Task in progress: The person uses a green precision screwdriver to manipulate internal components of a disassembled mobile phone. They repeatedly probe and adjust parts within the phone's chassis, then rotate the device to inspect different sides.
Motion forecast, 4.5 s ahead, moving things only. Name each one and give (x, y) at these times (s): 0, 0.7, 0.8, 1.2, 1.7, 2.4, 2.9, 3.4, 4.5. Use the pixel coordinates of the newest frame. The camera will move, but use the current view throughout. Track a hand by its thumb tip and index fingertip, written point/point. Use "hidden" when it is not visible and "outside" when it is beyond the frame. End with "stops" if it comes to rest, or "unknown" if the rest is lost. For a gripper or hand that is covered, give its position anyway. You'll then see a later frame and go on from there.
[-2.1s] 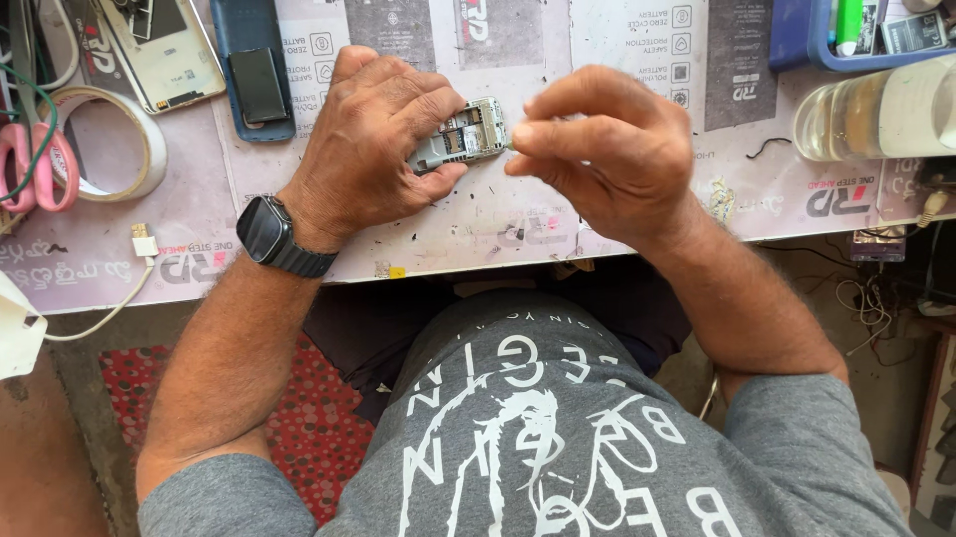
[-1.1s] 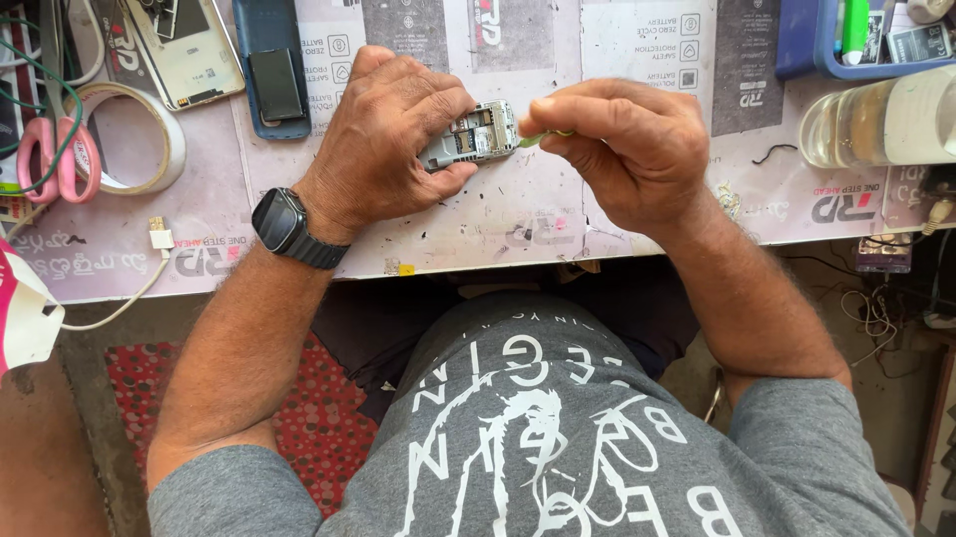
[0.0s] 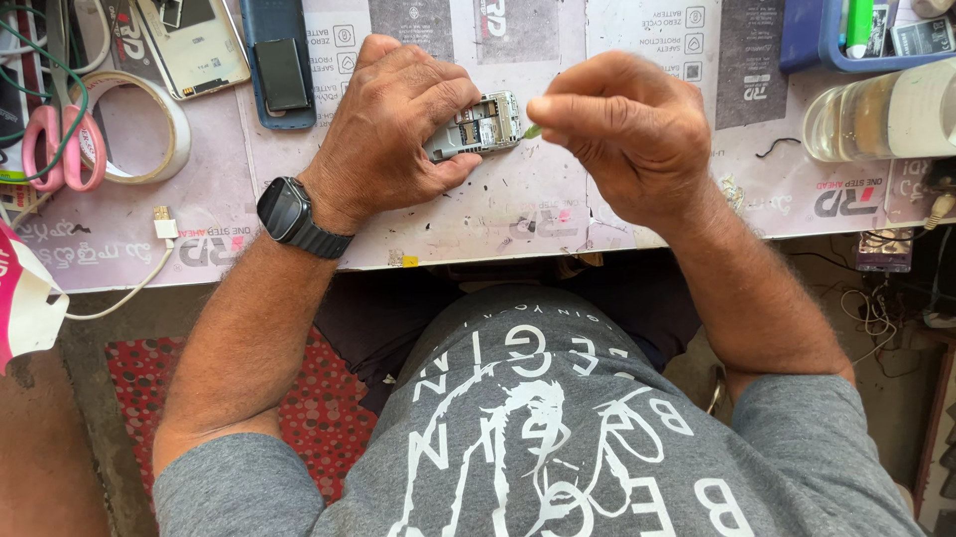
small grey keypad phone with open back: (460, 134) (464, 133) (463, 133) (462, 133) (462, 131) (461, 133) (462, 131) (460, 133) (402, 121)
green precision screwdriver: (538, 130) (544, 129) (545, 122) (558, 110) (551, 117) (548, 122) (549, 129) (541, 129) (643, 72)
left hand: (477, 158)/(479, 99) (482, 158)/(483, 97) (478, 159)/(481, 100) (480, 159)/(482, 98) (479, 157)/(482, 98) (479, 157)/(482, 99) (480, 158)/(482, 96) (478, 157)/(481, 96) (551, 119)/(541, 118)
right hand: (543, 134)/(534, 113) (538, 139)/(537, 112) (547, 131)/(543, 98) (547, 118)/(550, 78) (557, 127)/(552, 97) (553, 125)/(553, 96) (535, 144)/(538, 98) (540, 138)/(548, 100) (654, 70)/(706, 11)

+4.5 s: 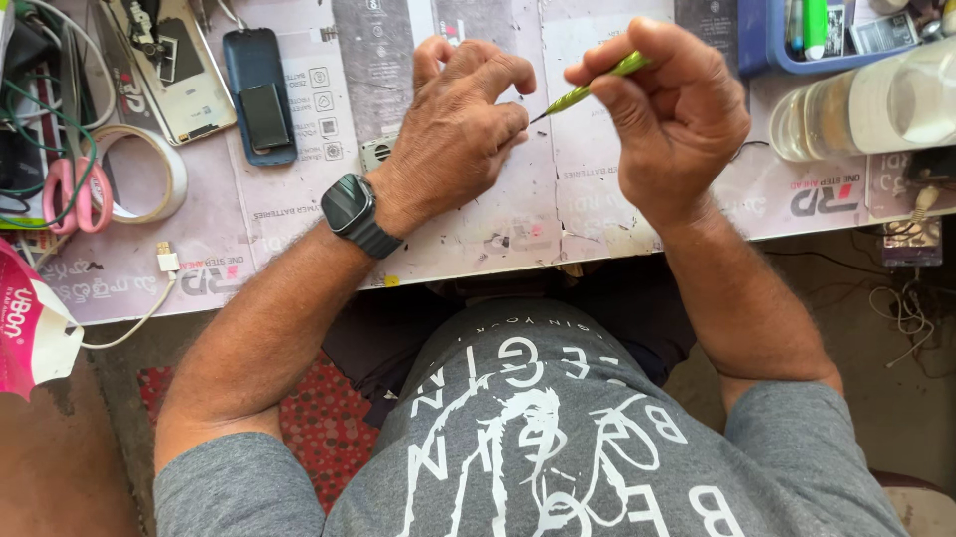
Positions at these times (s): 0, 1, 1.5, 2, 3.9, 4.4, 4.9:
small grey keypad phone with open back: (391, 148) (426, 110) (363, 63) (423, 139) (390, 116) (409, 152) (418, 167)
green precision screwdriver: (592, 87) (614, 94) (605, 93) (445, 21) hidden (551, 43) outside
left hand: (529, 135)/(519, 135) (418, 110)/(406, 88) (378, 106)/(341, 30) (410, 147)/(422, 132) (407, 142)/(359, 53) (412, 167)/(399, 115) (434, 187)/(408, 124)
right hand: (603, 83)/(637, 28) (638, 73)/(664, 35) (617, 61)/outside (433, 45)/(441, 9) unknown

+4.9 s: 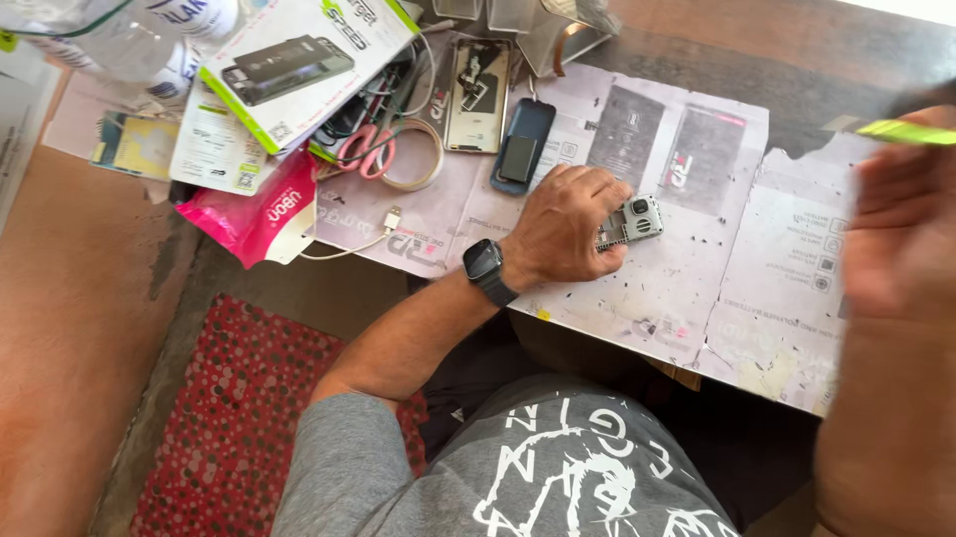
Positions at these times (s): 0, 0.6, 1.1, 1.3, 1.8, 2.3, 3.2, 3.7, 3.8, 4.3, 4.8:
small grey keypad phone with open back: (617, 227) (623, 232) (621, 230) (622, 233) (632, 234) (626, 234) (622, 212) (613, 203) (615, 201) (639, 218) (644, 213)
green precision screwdriver: (908, 133) (857, 189) (771, 205) (771, 198) (766, 177) (729, 175) (851, 252) (886, 290) stops
left hand: (621, 246)/(628, 194) (630, 249)/(635, 202) (628, 247)/(630, 200) (627, 249)/(633, 204) (626, 254)/(641, 207) (624, 253)/(637, 199) (634, 234)/(631, 186) (634, 224)/(622, 182) (631, 220)/(623, 180) (603, 225)/(638, 179) (603, 222)/(642, 171)
right hand: (936, 155)/(923, 163) (886, 173)/(867, 182) (755, 220)/(835, 197) (752, 218)/(834, 199) (736, 206)/(806, 184) (694, 207)/(721, 184) (827, 273)/(851, 248) (754, 267)/(749, 251) (752, 254)/(750, 235) (676, 223)/(694, 178) (673, 192)/(677, 183)

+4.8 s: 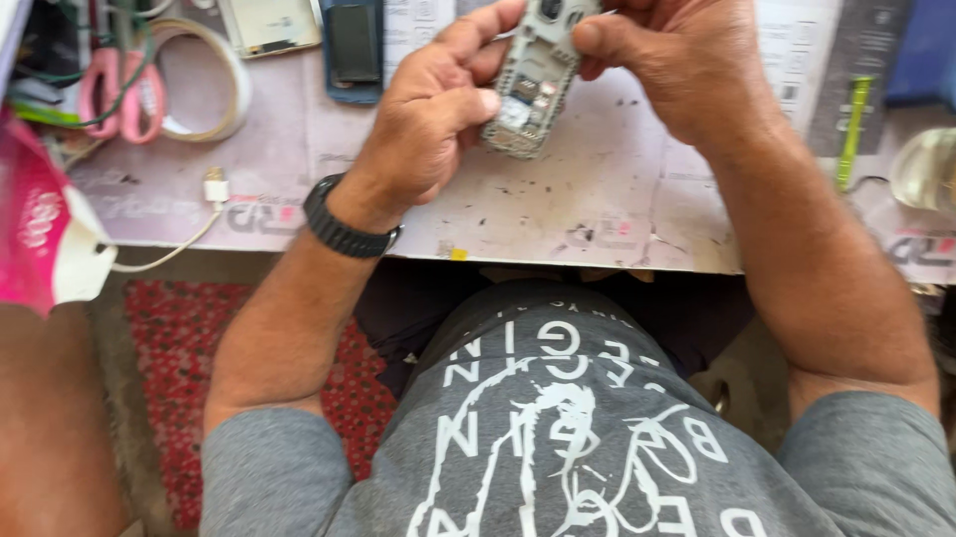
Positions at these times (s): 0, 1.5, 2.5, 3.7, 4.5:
small grey keypad phone with open back: (544, 72) (557, 41) (596, 29) (584, 44) (583, 53)
left hand: (489, 100)/outside (494, 29)/outside (572, 39)/outside (578, 54)/(548, 3) (575, 54)/(544, 10)
right hand: (579, 28)/(583, 10) (564, 100)/(545, 0) (618, 83)/outside (610, 88)/(563, 0) (603, 85)/(566, 4)

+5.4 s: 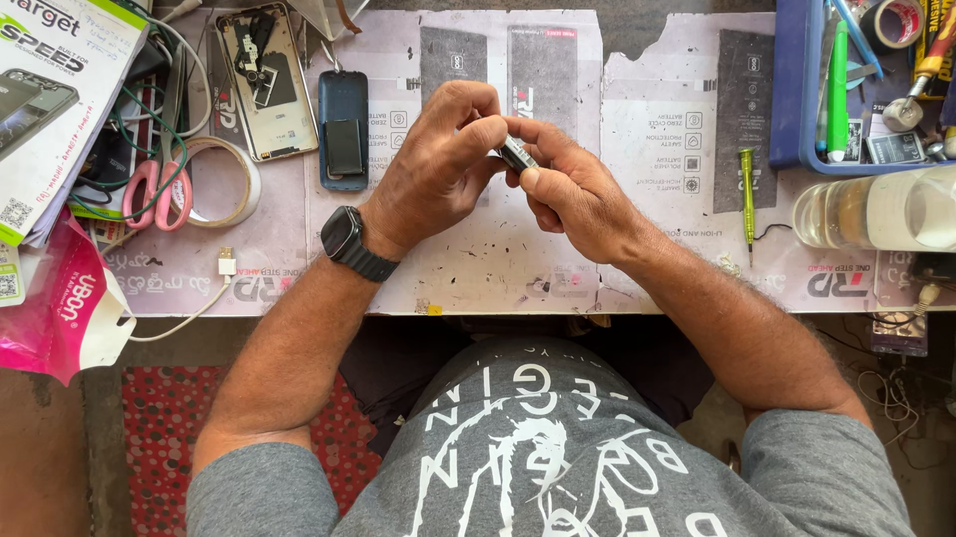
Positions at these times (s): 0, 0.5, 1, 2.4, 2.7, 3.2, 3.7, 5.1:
small grey keypad phone with open back: (521, 160) (523, 144) (545, 146) (525, 168) (523, 168) (525, 167) (532, 170) (537, 140)
left hand: (512, 160)/(503, 143) (499, 122)/(485, 101) (521, 132)/(520, 96) (523, 165)/(497, 139) (522, 168)/(494, 146) (519, 168)/(499, 145) (521, 167)/(507, 143) (494, 128)/(489, 79)
right hand: (530, 174)/(504, 127) (533, 162)/(504, 88) (552, 145)/(513, 79) (534, 168)/(500, 132) (531, 175)/(503, 144) (535, 168)/(507, 145) (541, 167)/(513, 146) (529, 194)/(553, 96)

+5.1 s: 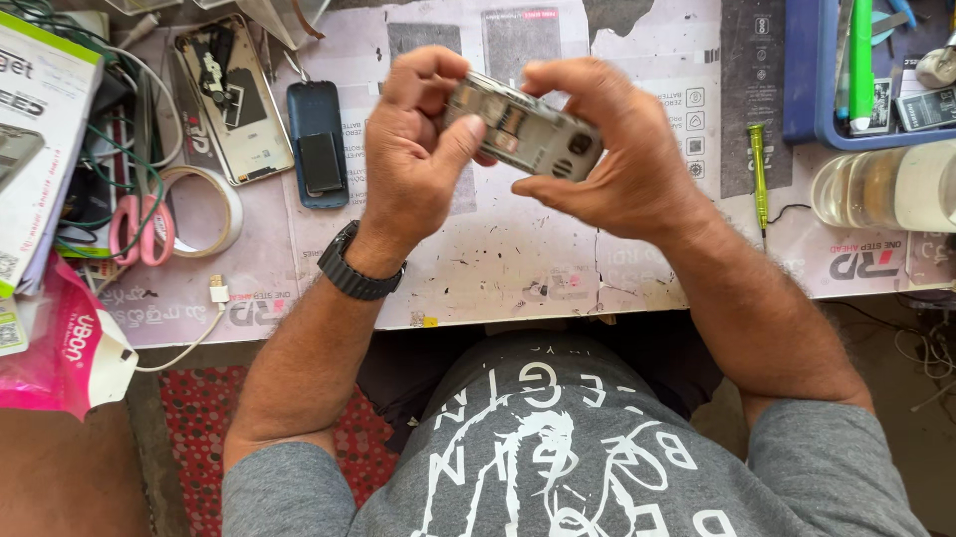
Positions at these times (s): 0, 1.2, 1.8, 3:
small grey keypad phone with open back: (523, 128) (518, 118) (534, 158) (529, 172)
left hand: (476, 117)/(465, 63) (469, 140)/(476, 101) (511, 179)/(524, 156) (503, 186)/(524, 142)
right hand: (520, 188)/(535, 79) (565, 144)/(567, 69) (569, 140)/(561, 92) (559, 160)/(550, 100)

